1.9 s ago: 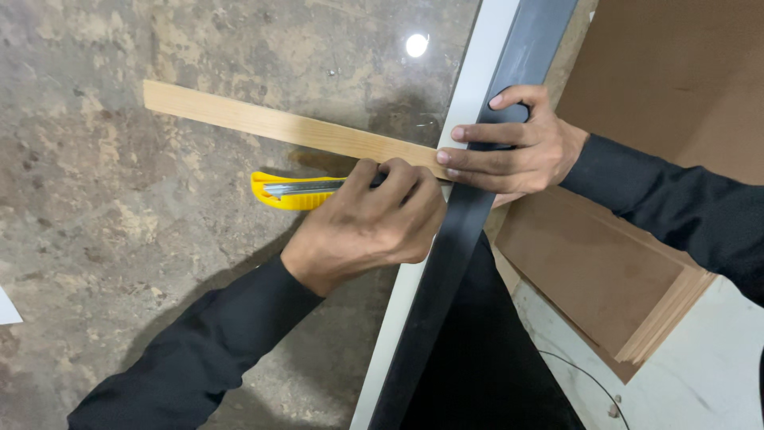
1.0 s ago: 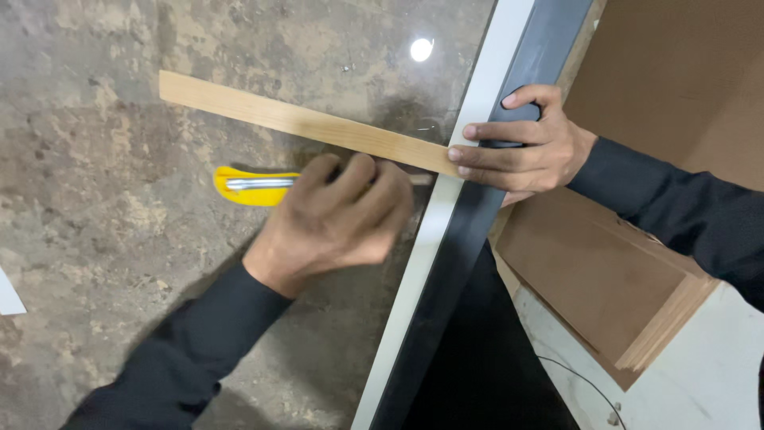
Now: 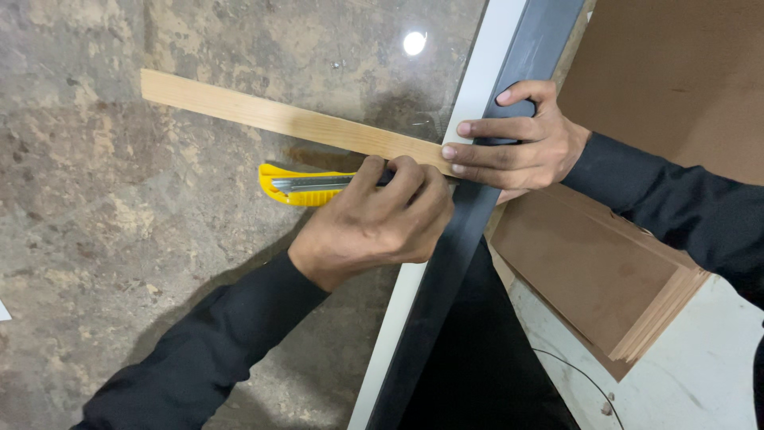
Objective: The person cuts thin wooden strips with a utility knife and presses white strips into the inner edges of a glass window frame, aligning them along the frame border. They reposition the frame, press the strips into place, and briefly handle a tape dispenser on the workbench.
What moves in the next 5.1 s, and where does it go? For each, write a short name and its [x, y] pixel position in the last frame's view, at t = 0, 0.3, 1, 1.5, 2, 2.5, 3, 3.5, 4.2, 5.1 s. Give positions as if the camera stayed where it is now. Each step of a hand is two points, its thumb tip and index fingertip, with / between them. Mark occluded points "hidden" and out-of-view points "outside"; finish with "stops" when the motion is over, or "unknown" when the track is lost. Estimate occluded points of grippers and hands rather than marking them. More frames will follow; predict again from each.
yellow utility knife: [341, 185] [337, 183] [278, 180] [328, 179] [326, 183] [269, 233] [375, 350] [505, 244] [519, 229] [527, 206]
thin wooden strip: [304, 124] [304, 124] [305, 123] [305, 124] [304, 125] [304, 127] [238, 117] [285, 69] stops
left hand: [417, 193]/[407, 187] [420, 190]/[401, 187] [376, 174]/[369, 178] [409, 193]/[411, 188] [409, 194]/[408, 187] [369, 231]/[374, 210] [389, 340]/[373, 314] [518, 241]/[459, 226] [519, 193]/[462, 197] [530, 179]/[473, 181]
right hand: [483, 199]/[457, 165] [490, 198]/[459, 165] [484, 199]/[457, 161] [492, 198]/[456, 164] [492, 202]/[456, 167] [490, 228]/[456, 163] [433, 127]/[420, 99] [492, 158]/[444, 104] [521, 150]/[465, 119] [540, 152]/[481, 133]

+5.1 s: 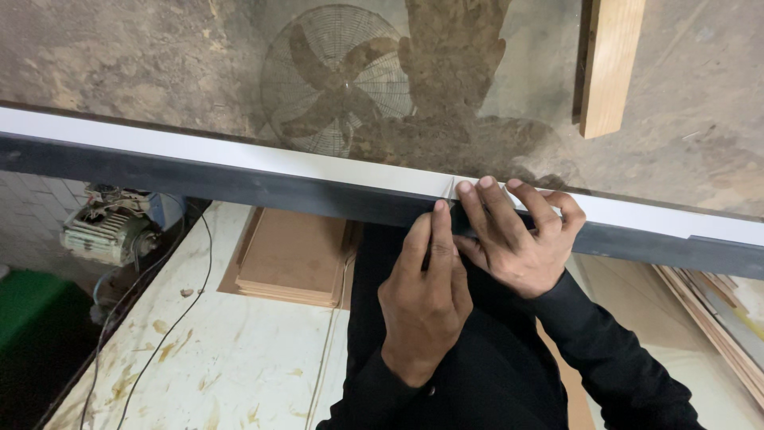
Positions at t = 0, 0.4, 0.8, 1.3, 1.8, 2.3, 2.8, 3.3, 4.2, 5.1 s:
yellow utility knife: [430, 251] [429, 251] [435, 256] [430, 254] hidden hidden hidden hidden hidden [382, 227]
left hand: [449, 246]/[442, 204] [449, 244]/[442, 203] [456, 249]/[444, 202] [451, 252]/[437, 201] [448, 255]/[434, 205] [441, 249]/[428, 195] [439, 244]/[427, 194] [436, 243]/[424, 195] [427, 218]/[424, 214] [419, 186]/[409, 165]
right hand: [451, 228]/[466, 185] [451, 228]/[466, 186] [454, 222]/[465, 183] [451, 223]/[461, 182] [450, 216]/[457, 178] [439, 207]/[451, 169] [435, 208]/[448, 167] [431, 207]/[446, 166] [432, 204]/[444, 161] [435, 203]/[446, 158]

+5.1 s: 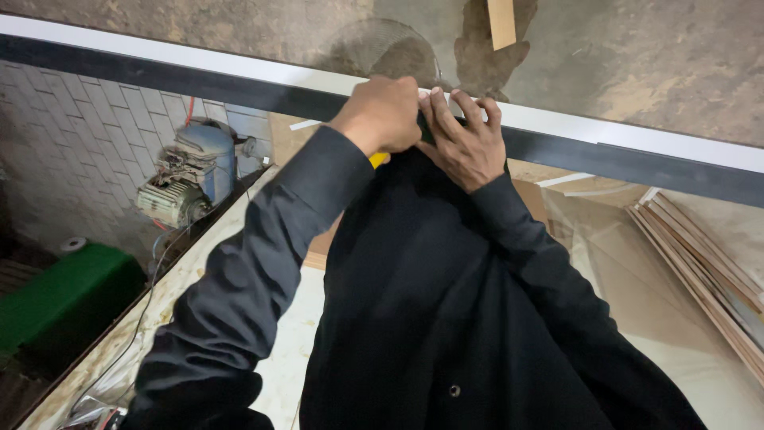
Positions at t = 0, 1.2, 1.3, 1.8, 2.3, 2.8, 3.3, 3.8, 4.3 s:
yellow utility knife: [378, 156] [384, 137] [389, 135] [393, 129] [376, 115] [394, 130] stops
left hand: [407, 122]/[401, 107] [409, 113]/[401, 107] [410, 110]/[401, 108] [418, 102]/[406, 98] [373, 120]/[376, 87] [411, 140]/[405, 101] stops

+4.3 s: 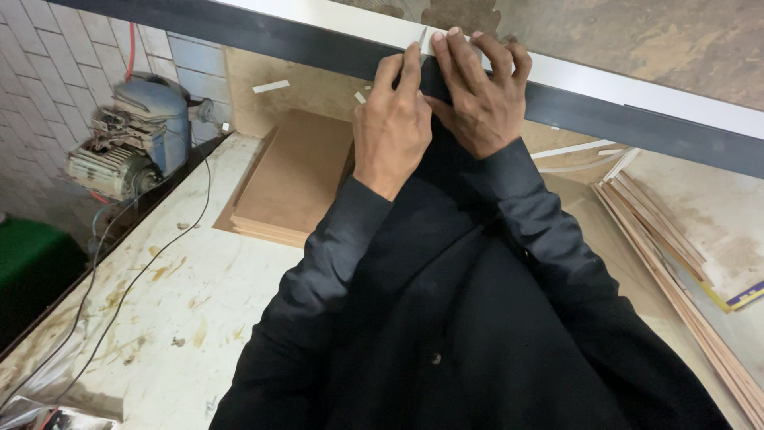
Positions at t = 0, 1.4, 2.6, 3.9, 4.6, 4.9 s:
yellow utility knife: [399, 80] hidden [398, 100] hidden [403, 78] hidden
left hand: [418, 94]/[414, 44] [426, 100]/[417, 54] [434, 63]/[428, 40] [395, 64]/[403, 11] [419, 94]/[417, 43] [418, 95]/[418, 43]

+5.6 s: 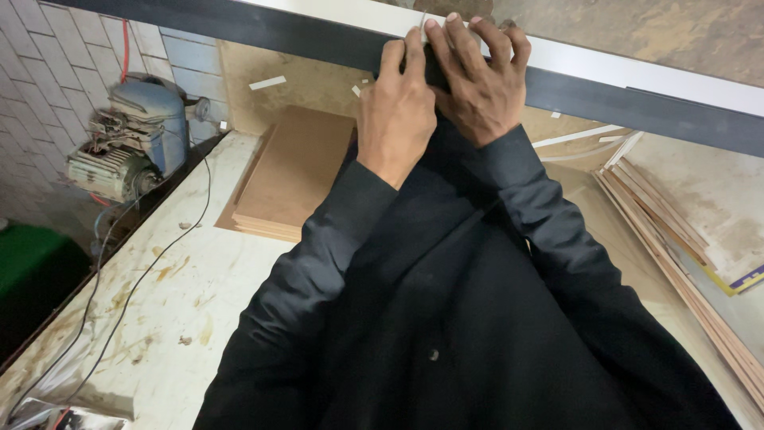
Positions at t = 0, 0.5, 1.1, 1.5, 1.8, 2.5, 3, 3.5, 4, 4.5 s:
yellow utility knife: hidden hidden hidden hidden [391, 88] [389, 69] [359, 66] [398, 62] [399, 68] hidden
left hand: [420, 85]/[414, 29] [423, 85]/[416, 35] [414, 82]/[411, 64] [417, 69]/[414, 52] [424, 48]/[419, 33] [425, 39]/[420, 26] [400, 34]/[403, 9] [417, 78]/[414, 25] stops
right hand: [427, 75]/[436, 26] [438, 75]/[440, 23] [426, 86]/[440, 27] [432, 85]/[440, 28] [432, 88]/[444, 37] [425, 83]/[446, 40] [432, 85]/[443, 33] [428, 82]/[441, 25] [424, 80]/[435, 26] [424, 80]/[434, 24]

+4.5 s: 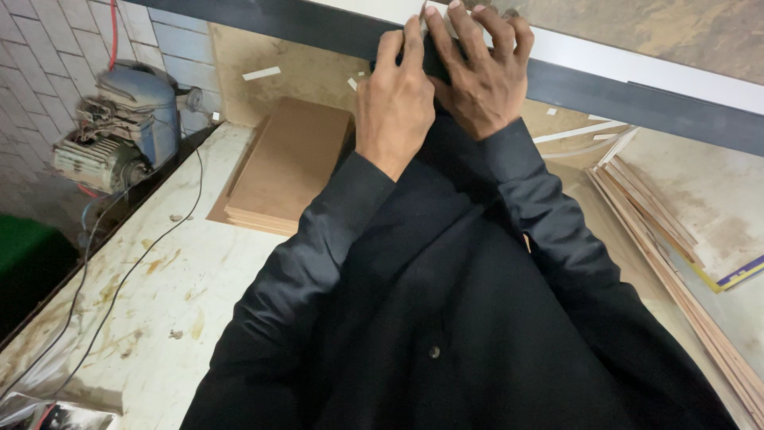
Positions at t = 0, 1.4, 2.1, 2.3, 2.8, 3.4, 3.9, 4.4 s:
yellow utility knife: hidden [384, 108] [397, 52] [394, 44] [397, 54] [404, 60] hidden hidden
left hand: [416, 73]/[414, 16] [414, 58]/[415, 40] [412, 45]/[417, 19] [412, 29]/outside [417, 70]/[416, 11] stops
right hand: [424, 71]/[436, 14] [438, 74]/[446, 19] [433, 74]/[451, 26] [430, 76]/[449, 20] [426, 72]/[441, 8] stops

